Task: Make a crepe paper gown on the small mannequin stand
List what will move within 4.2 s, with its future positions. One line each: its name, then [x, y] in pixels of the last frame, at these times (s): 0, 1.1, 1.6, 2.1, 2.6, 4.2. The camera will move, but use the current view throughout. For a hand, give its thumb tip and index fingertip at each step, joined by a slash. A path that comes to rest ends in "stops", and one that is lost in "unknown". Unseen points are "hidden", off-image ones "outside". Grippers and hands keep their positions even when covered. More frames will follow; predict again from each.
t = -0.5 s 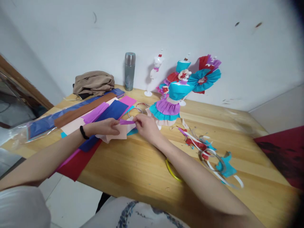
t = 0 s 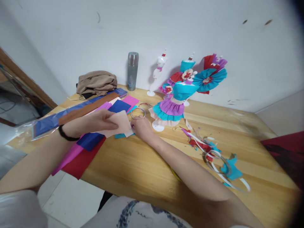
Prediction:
small pale pink crepe paper piece: [121, 124] [130, 125] [133, 129] [130, 130] [127, 124] [127, 124]
folded pale pink crepe paper sheet: [108, 132] [122, 134] [118, 141] stops
thin white tape roll: [138, 113] [138, 113] [138, 113] [134, 109] [126, 122] [136, 146]
brownish tape roll: [144, 108] [144, 108] [144, 108] [144, 108] [144, 108] [150, 100]
left hand: [121, 129]/[118, 130] [128, 123]/[127, 123] [130, 128]/[131, 126] [129, 128]/[129, 125] [129, 124]/[128, 124] [144, 104]/[143, 106]
right hand: [134, 125]/[132, 128] [137, 135]/[129, 133] [137, 120]/[134, 121] [134, 111]/[134, 112] [131, 130]/[130, 130] [138, 165]/[135, 166]

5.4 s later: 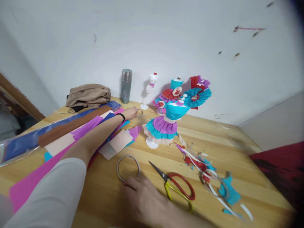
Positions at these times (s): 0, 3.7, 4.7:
brownish tape roll: [138, 113] [142, 123] [142, 123]
right hand: [130, 197]/[125, 198] [157, 159]/[162, 170] [131, 195]/[139, 204]

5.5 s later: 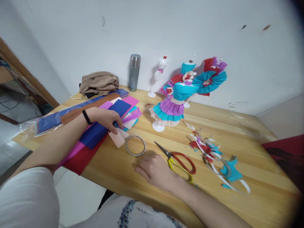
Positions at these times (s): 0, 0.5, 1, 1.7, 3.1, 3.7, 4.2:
small pale pink crepe paper piece: [130, 123] [130, 123] [130, 123] [131, 120] [168, 143] [158, 159] [159, 165]
folded pale pink crepe paper sheet: [119, 137] [113, 143] stops
left hand: [116, 130]/[122, 128] [126, 112]/[125, 115] [123, 112]/[122, 114] [125, 116]/[124, 117] [169, 150]/[158, 152] [134, 116]/[133, 118] [134, 119]/[132, 118]
right hand: [136, 168]/[141, 171] [135, 168]/[141, 171] [131, 135]/[125, 134] [136, 130]/[129, 127] [165, 129]/[167, 136] [150, 146]/[160, 154] [151, 151]/[147, 153]

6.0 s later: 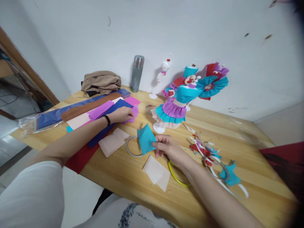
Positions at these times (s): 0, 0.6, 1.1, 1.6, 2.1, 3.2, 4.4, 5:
small pale pink crepe paper piece: [157, 172] [157, 172] [157, 172] [157, 172] [157, 172] [157, 172] [157, 172] [158, 180]
turquoise crepe paper piece: [146, 139] [155, 142] [154, 142] [135, 122] [130, 124] [135, 129] [146, 124] [146, 124]
purple crepe paper piece: [133, 114] [132, 114] [130, 112] [124, 112] [129, 115] [139, 107] [160, 134] [164, 128]
narrow purple crepe paper strip: [135, 109] [136, 109] [135, 108] [120, 114] [115, 113] hidden [125, 113] [125, 113]
left hand: [130, 117]/[131, 119] [130, 113]/[129, 114] [121, 119]/[118, 122] [113, 116]/[112, 116] [133, 124]/[127, 127] [139, 116]/[131, 114] [163, 134]/[155, 133] [166, 123]/[157, 131]
right hand: [149, 145]/[154, 148] [157, 146]/[161, 151] [154, 146]/[159, 149] [134, 127]/[137, 127] [128, 118]/[133, 120] [144, 128]/[139, 129] [160, 149]/[163, 148] [150, 175]/[151, 178]

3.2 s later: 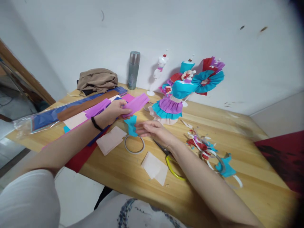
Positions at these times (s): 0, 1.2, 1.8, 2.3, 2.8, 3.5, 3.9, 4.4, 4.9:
small pale pink crepe paper piece: [155, 168] [155, 168] [156, 175] [169, 148] [173, 138] [171, 132] [170, 127] [171, 135] [167, 126]
turquoise crepe paper piece: [132, 125] [141, 120] stops
purple crepe paper piece: [136, 104] [163, 134] [171, 127] [187, 126] [175, 144] [178, 141] [181, 138] [183, 151] [169, 135]
left hand: [136, 113]/[128, 111] [159, 130]/[152, 129] [162, 119]/[153, 127] [166, 119]/[153, 120] [178, 142]/[175, 133] unknown
right hand: [141, 125]/[137, 126] [157, 145]/[160, 143] [148, 170]/[150, 174] [171, 136]/[168, 138] [176, 121]/[178, 127] [187, 126]/[181, 123] [173, 139]/[176, 104] [182, 121]/[178, 113] [185, 119]/[185, 121]

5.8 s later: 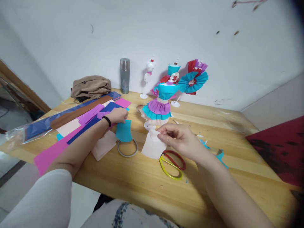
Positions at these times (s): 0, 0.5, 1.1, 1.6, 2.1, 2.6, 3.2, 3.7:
small pale pink crepe paper piece: [153, 144] [148, 171] [144, 165] stops
turquoise crepe paper piece: [124, 131] [124, 132] [141, 128] [150, 122] [153, 116] [147, 114] [153, 123] [156, 126]
red and yellow handled scissors: [171, 163] [171, 163] [171, 163] [171, 163] [171, 163] [171, 163] [169, 159] [201, 171]
left hand: [123, 121]/[124, 120] [124, 123]/[125, 122] [138, 120]/[141, 115] [141, 120]/[145, 114] [145, 104]/[150, 109] [151, 114]/[154, 111] [157, 121]/[159, 119] [159, 125]/[160, 122]
right hand: [156, 137]/[157, 141] [149, 159]/[146, 164] [146, 133]/[148, 121] [156, 125]/[161, 127] [160, 122]/[164, 126] [158, 127]/[161, 133] [175, 164]/[162, 149] [204, 178]/[186, 160]

